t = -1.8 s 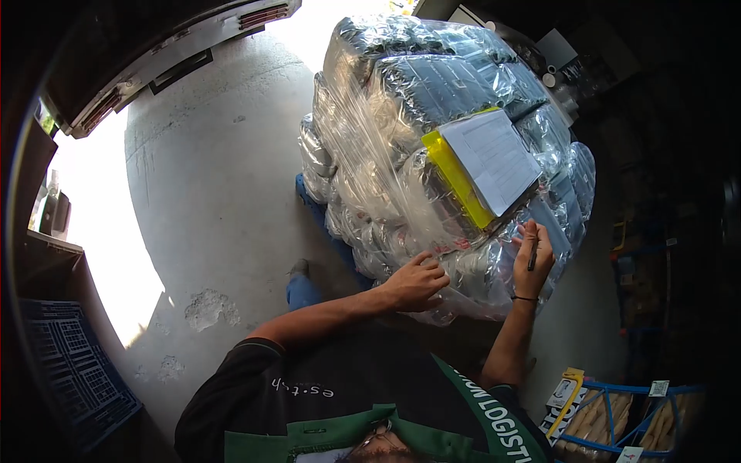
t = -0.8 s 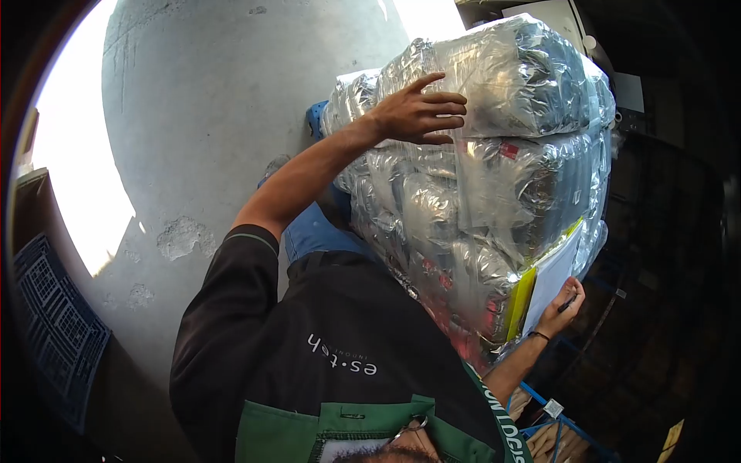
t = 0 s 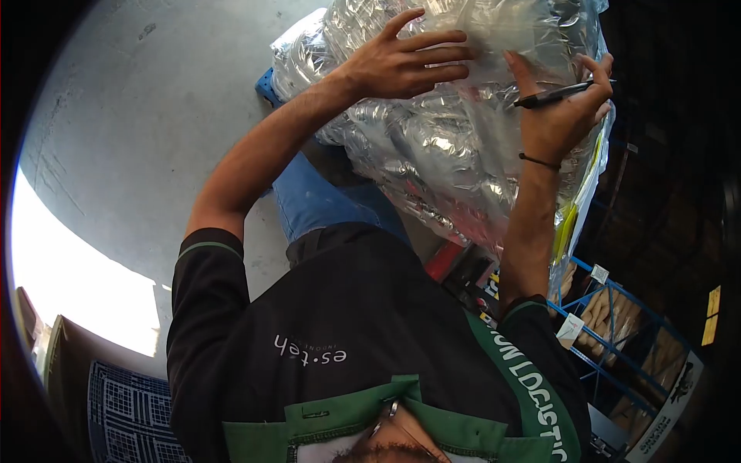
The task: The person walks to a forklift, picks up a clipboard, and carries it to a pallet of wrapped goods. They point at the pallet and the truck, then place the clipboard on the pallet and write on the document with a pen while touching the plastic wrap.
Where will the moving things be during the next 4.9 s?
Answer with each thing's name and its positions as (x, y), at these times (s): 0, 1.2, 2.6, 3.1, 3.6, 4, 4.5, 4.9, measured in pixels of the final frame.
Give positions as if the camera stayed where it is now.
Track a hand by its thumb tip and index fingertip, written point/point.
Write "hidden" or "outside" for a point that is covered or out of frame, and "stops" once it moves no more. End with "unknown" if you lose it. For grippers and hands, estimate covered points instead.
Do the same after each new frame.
black pen: (558, 94) (556, 68) (612, 221) (605, 202) stops
left hand: (430, 77)/(460, 73) (450, 75)/(483, 54) (579, 115)/(575, 98) (595, 193)/(603, 181) stops
right hand: (506, 56)/(584, 61) (498, 39)/(577, 39) (609, 201)/(609, 200) (603, 180)/(602, 185) stops

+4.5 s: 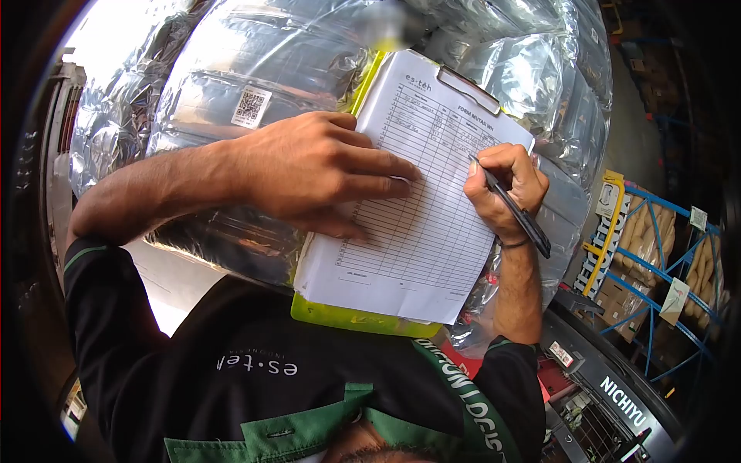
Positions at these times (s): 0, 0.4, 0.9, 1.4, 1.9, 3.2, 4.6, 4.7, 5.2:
black pen: (512, 206) (506, 209) (506, 209) (508, 207) (509, 208) (515, 210) (524, 216) stops
right hand: (469, 165)/(485, 160) (466, 162)/(480, 163) (461, 164)/(477, 164) (462, 160)/(479, 167) (464, 161)/(480, 167) (472, 162)/(488, 168) (480, 170)/(497, 172) stops

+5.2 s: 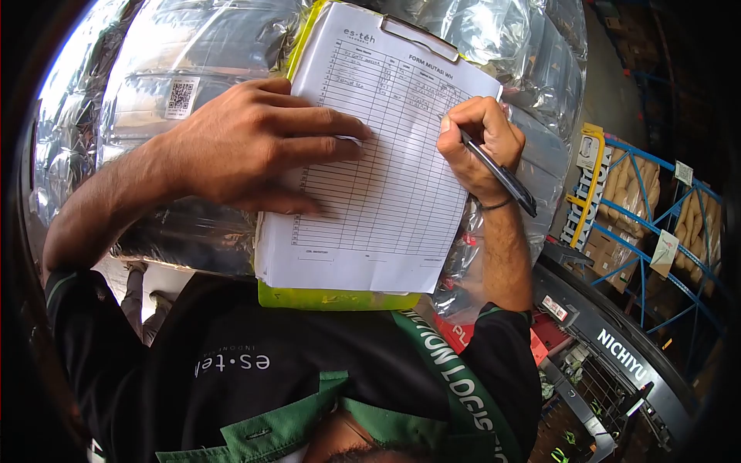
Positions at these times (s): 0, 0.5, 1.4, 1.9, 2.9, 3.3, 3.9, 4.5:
black pen: (493, 167) (507, 181) (507, 171) (498, 175) (508, 173) stops
left hand: (307, 210)/(353, 153) (305, 213)/(352, 152) (299, 222)/(332, 184) (300, 223)/(332, 181) (301, 224)/(342, 180) (302, 222)/(342, 180) (302, 221)/(343, 179) (303, 219)/(338, 163)
right hand: (436, 120)/(457, 124) (463, 131)/(480, 133) (464, 128)/(476, 124) (458, 129)/(473, 126) (465, 128)/(480, 126) (465, 129)/(479, 127) (465, 131)/(478, 124) (461, 124)/(477, 124)

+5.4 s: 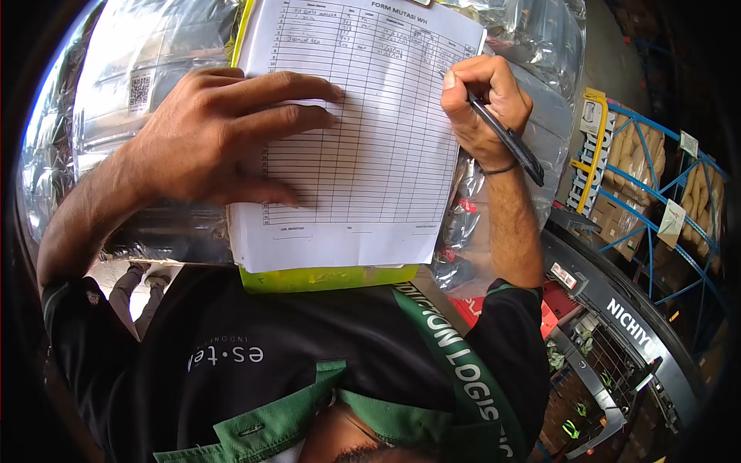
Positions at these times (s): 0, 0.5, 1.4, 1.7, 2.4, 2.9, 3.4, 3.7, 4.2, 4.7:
black pen: (500, 130) (501, 126) (499, 129) (503, 131) (502, 132) (506, 129) (517, 129) (517, 128) (518, 126) (507, 138)
left hand: (279, 201)/(329, 122) (278, 199)/(324, 124) (278, 200)/(325, 121) (278, 199)/(323, 122) (276, 199)/(324, 122) (276, 199)/(322, 122) (275, 198)/(305, 122) stops
right hand: (436, 79)/(458, 81) (437, 82)/(459, 80) (434, 80)/(462, 84) (440, 80)/(465, 86) (443, 77)/(467, 86) (446, 77)/(471, 85) (472, 74)/(484, 83) (472, 76)/(483, 84) (474, 78)/(484, 82) (457, 81)/(475, 80)

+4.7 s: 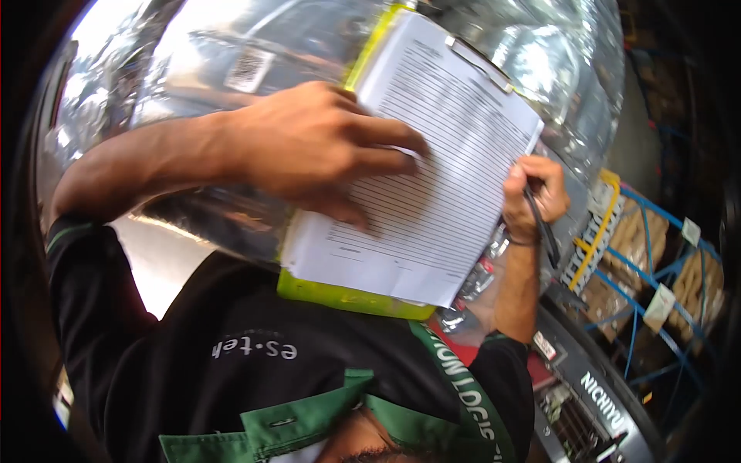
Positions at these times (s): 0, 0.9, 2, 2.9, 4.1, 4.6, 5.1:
black pen: (538, 218) (535, 215) (543, 223) (569, 219) (472, 159) (537, 165) (538, 189)
left hand: (353, 222)/(405, 168) (348, 220)/(412, 170) (350, 222)/(406, 168) (354, 227)/(405, 168) (341, 208)/(374, 134) (342, 208)/(372, 136) (348, 198)/(386, 136)
right hand: (512, 163)/(525, 166) (507, 158)/(519, 170) (517, 165)/(531, 179) (551, 165)/(556, 173) (406, 107)/(430, 108) (481, 99)/(492, 107) (496, 138)/(505, 137)

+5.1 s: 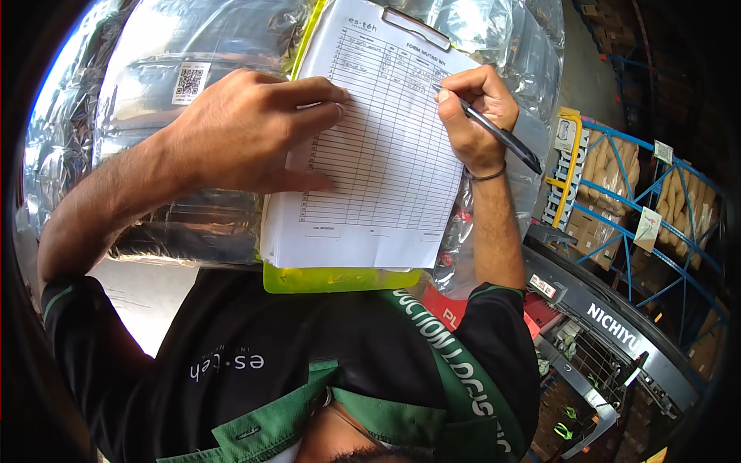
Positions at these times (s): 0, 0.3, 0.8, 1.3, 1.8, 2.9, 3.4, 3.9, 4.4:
black pen: (492, 128) (499, 148) (461, 142) (468, 144) (503, 143) (503, 158) (496, 156) (504, 156) (505, 157)
left hand: (310, 180)/(333, 112) (310, 179)/(342, 118) (310, 182)/(356, 118) (310, 181)/(357, 119) (314, 181)/(359, 119) (291, 131)/(306, 126) (305, 156)/(354, 116) stops
right hand: (439, 90)/(448, 87) (452, 105)/(465, 104) (408, 102)/(422, 100) (413, 99)/(430, 105) (458, 107)/(468, 106) (462, 114)/(471, 121) (454, 112)/(467, 120) (461, 115)/(474, 122) (462, 115)/(476, 123)

